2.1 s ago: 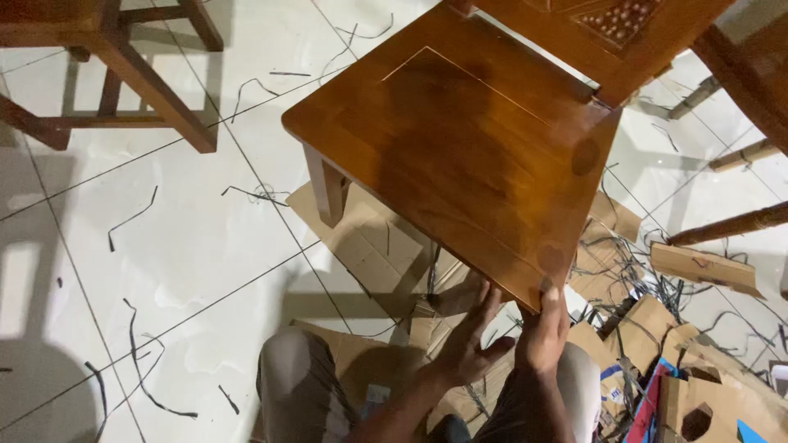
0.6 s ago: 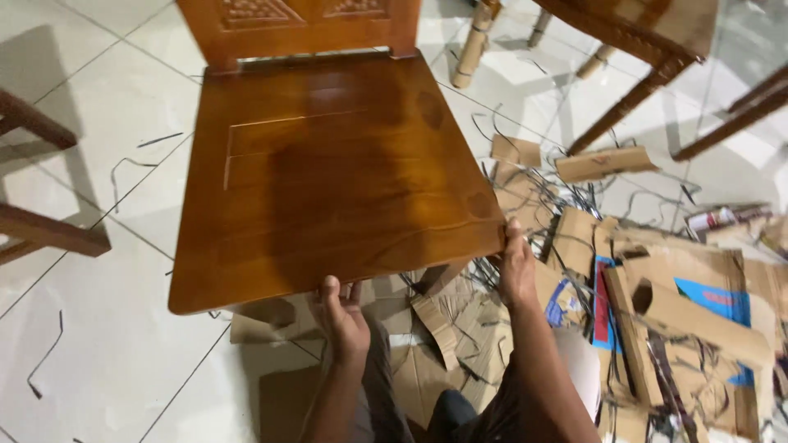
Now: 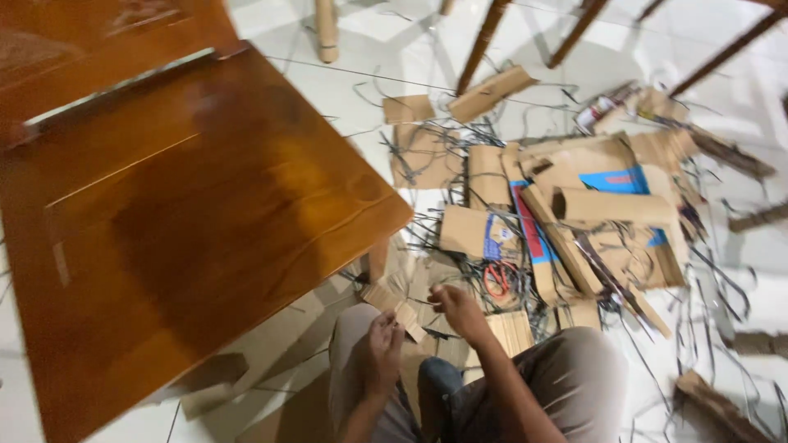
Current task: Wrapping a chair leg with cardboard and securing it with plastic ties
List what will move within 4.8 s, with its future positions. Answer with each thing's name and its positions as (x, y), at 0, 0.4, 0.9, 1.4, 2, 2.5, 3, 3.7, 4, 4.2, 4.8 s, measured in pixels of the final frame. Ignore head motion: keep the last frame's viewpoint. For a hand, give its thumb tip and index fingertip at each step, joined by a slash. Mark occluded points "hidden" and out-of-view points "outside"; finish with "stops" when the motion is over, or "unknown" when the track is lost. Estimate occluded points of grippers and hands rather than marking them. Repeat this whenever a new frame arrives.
glossy brown wooden chair: (185, 221) (185, 221) (208, 216) (192, 241) (103, 307) (79, 314) stops
small corrugated cardboard strip: (394, 310) (394, 310) (394, 310) (394, 310) (394, 310) (345, 340) (362, 356) (388, 380) stops
bunch of black plastic ties: hidden hidden hidden (293, 327) (293, 327) (293, 327) (312, 313) (414, 334) stops
left hand: (398, 326)/(390, 314) (388, 319)/(387, 307) (215, 365)/(182, 381) (208, 398)/(185, 412) (183, 437)/outside (275, 360)/(268, 353) (315, 339)/(327, 305) (390, 329)/(388, 325) (431, 304)/(435, 306) (417, 290)/(420, 289) (381, 301)/(381, 298)
right hand: (435, 287)/(429, 295) (442, 305)/(438, 308) (372, 275)/(382, 259) (360, 283)/(373, 267) (324, 303)/(331, 278) (355, 333)/(357, 328) (359, 341)/(369, 343) (408, 296)/(414, 301) (440, 277)/(444, 273) (457, 243)/(460, 236) (471, 268)/(462, 247)

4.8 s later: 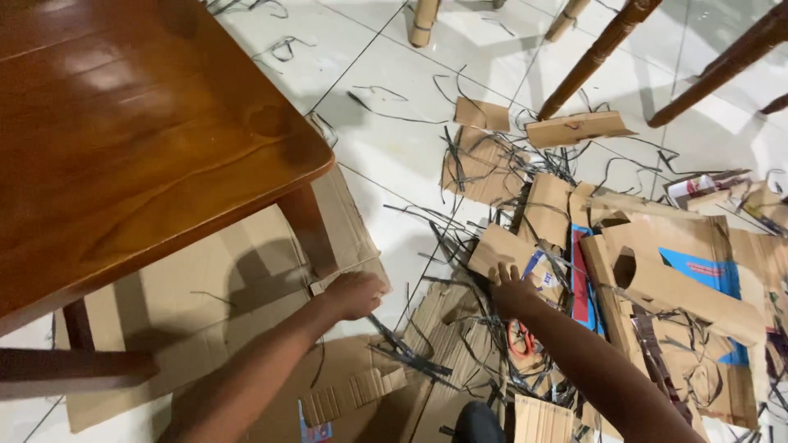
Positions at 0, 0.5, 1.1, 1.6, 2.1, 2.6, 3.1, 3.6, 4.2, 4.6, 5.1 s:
cardboard sheet with blue label: (517, 261) (533, 230) (497, 254) (381, 241) (309, 238) (300, 234) (298, 232) (299, 231) (299, 239) (301, 234) (313, 235)
left hand: (379, 298)/(381, 296) (403, 289)/(410, 283) (480, 260)/(475, 242) (364, 274)/(361, 273) (296, 257)/(295, 247) (293, 252)/(271, 227) (339, 228)/(291, 218) (342, 220)/(312, 211) (324, 213)/(284, 200) (337, 200)/(304, 181) (330, 213)/(315, 201)
right hand: (494, 305)/(491, 279) (517, 258)/(512, 239) (551, 217)/(575, 187) (407, 227)/(419, 183) (300, 241)/(338, 169) (283, 243)/(293, 197) (275, 230)/(285, 192) (289, 219)/(292, 188) (285, 231)/(288, 211) (287, 229)/(285, 213) (325, 269)/(342, 226)

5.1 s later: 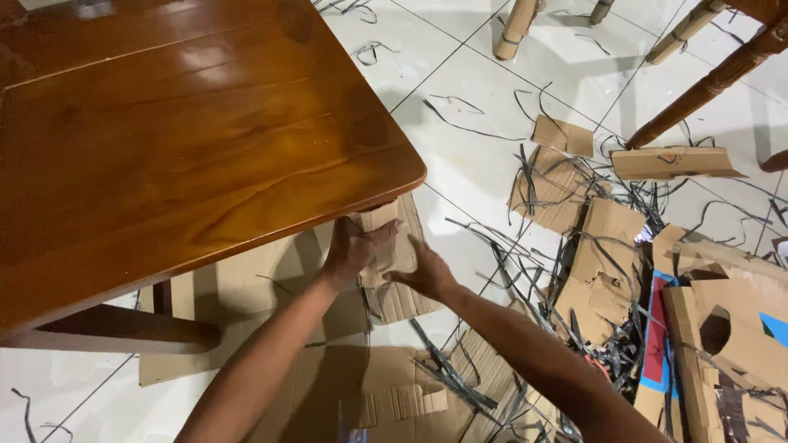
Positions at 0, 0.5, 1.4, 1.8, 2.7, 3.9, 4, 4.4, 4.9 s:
cardboard sheet with blue label: (380, 240) (381, 236) (345, 274) (339, 272) (352, 275) stops
black plastic tie: (505, 273) (505, 273) (505, 273) (510, 277) (450, 274) (467, 303) (467, 303) hidden hidden
black plastic tie: hidden hidden hidden hidden hidden (390, 331) (394, 329) (397, 269) (378, 285)
left hand: (402, 221)/(387, 207) (402, 215)/(377, 184) (348, 261)/(337, 230) (298, 272)/(302, 225) (331, 249)/(343, 220) (331, 257)/(331, 264) (331, 255)/(332, 261) (326, 256)/(336, 243) (334, 257)/(331, 243)
right hand: (385, 274)/(407, 233) (358, 271)/(371, 260) (448, 308)/(455, 289) (519, 292)/(518, 280) (446, 259)/(441, 245) (387, 348)/(378, 330) (388, 336)/(383, 320) (350, 262)/(350, 236) (320, 280)/(309, 231)

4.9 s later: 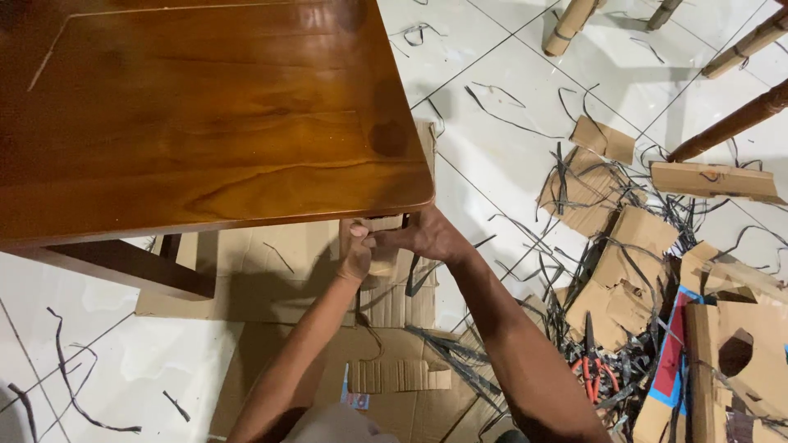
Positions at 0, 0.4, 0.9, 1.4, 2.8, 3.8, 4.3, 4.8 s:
black plastic tie: (416, 249) (409, 254) (376, 245) (392, 248) (383, 248) (384, 243) (387, 246) (396, 247)
left hand: (364, 227)/(363, 213) (341, 224)/(350, 227) (361, 238)/(365, 252) (368, 248)/(377, 256) (406, 267)/(412, 269) (375, 243)/(384, 251) (379, 247)/(393, 256) (389, 250)/(402, 260)
right hand: (361, 236)/(357, 188) (368, 235)/(365, 198) (366, 243)/(369, 201) (388, 258)/(399, 235) (388, 252)/(387, 246) (395, 251)/(392, 251) (407, 247)/(398, 249) (422, 255)/(416, 260)

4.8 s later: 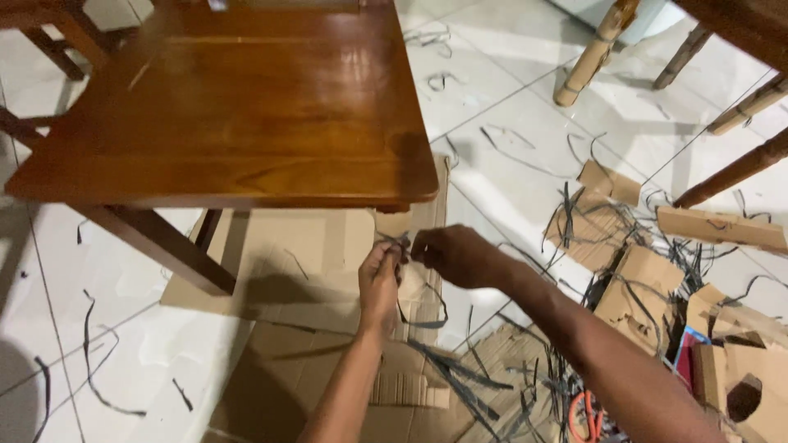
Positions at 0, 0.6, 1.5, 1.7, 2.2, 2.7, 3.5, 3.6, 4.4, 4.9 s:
black plastic tie: (400, 246) (403, 246) (403, 253) (403, 252) (396, 254) (402, 259) (400, 258) (401, 257) (396, 253) (400, 262)
left hand: (394, 250)/(405, 259) (398, 245)/(404, 259) (401, 249)/(404, 257) (403, 246)/(406, 255) (382, 238)/(386, 255) (395, 245)/(400, 262) (401, 256)/(408, 262) (400, 255)/(408, 265) (387, 261)/(394, 266) (388, 251)/(397, 259)
right hand: (423, 254)/(417, 259) (427, 253)/(421, 256) (424, 264)/(415, 265) (418, 262)/(410, 263) (420, 268)/(410, 272) (461, 312)/(444, 315) (442, 281)/(441, 273) (414, 263)/(413, 262) (408, 265)/(410, 271) (445, 324)/(443, 338)

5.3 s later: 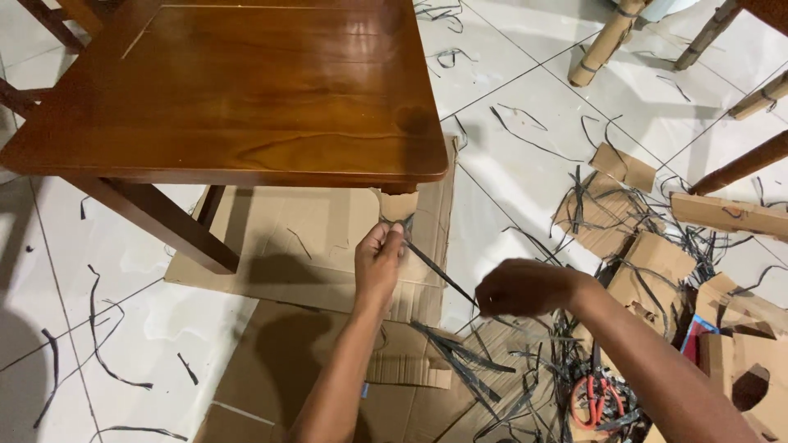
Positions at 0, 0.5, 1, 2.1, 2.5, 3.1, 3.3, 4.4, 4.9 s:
black plastic tie: (410, 244) (405, 227) (404, 233) (406, 228) (407, 228) (410, 215) (407, 217) (417, 230) (427, 236)
left hand: (397, 228)/(405, 240) (401, 226)/(412, 235) (394, 237)/(403, 247) (402, 229)/(415, 246) (405, 235)/(412, 252) (361, 227)/(398, 222) (363, 224)/(395, 226) (402, 238)/(402, 255) (417, 236)/(418, 250)
right hand: (478, 311)/(486, 312) (411, 235)/(414, 228) (423, 248)/(418, 247) (416, 237)/(411, 227) (423, 231)/(409, 225) (416, 222)/(415, 227) (413, 218)/(417, 227) (422, 189)/(422, 173) (408, 176)/(413, 173)

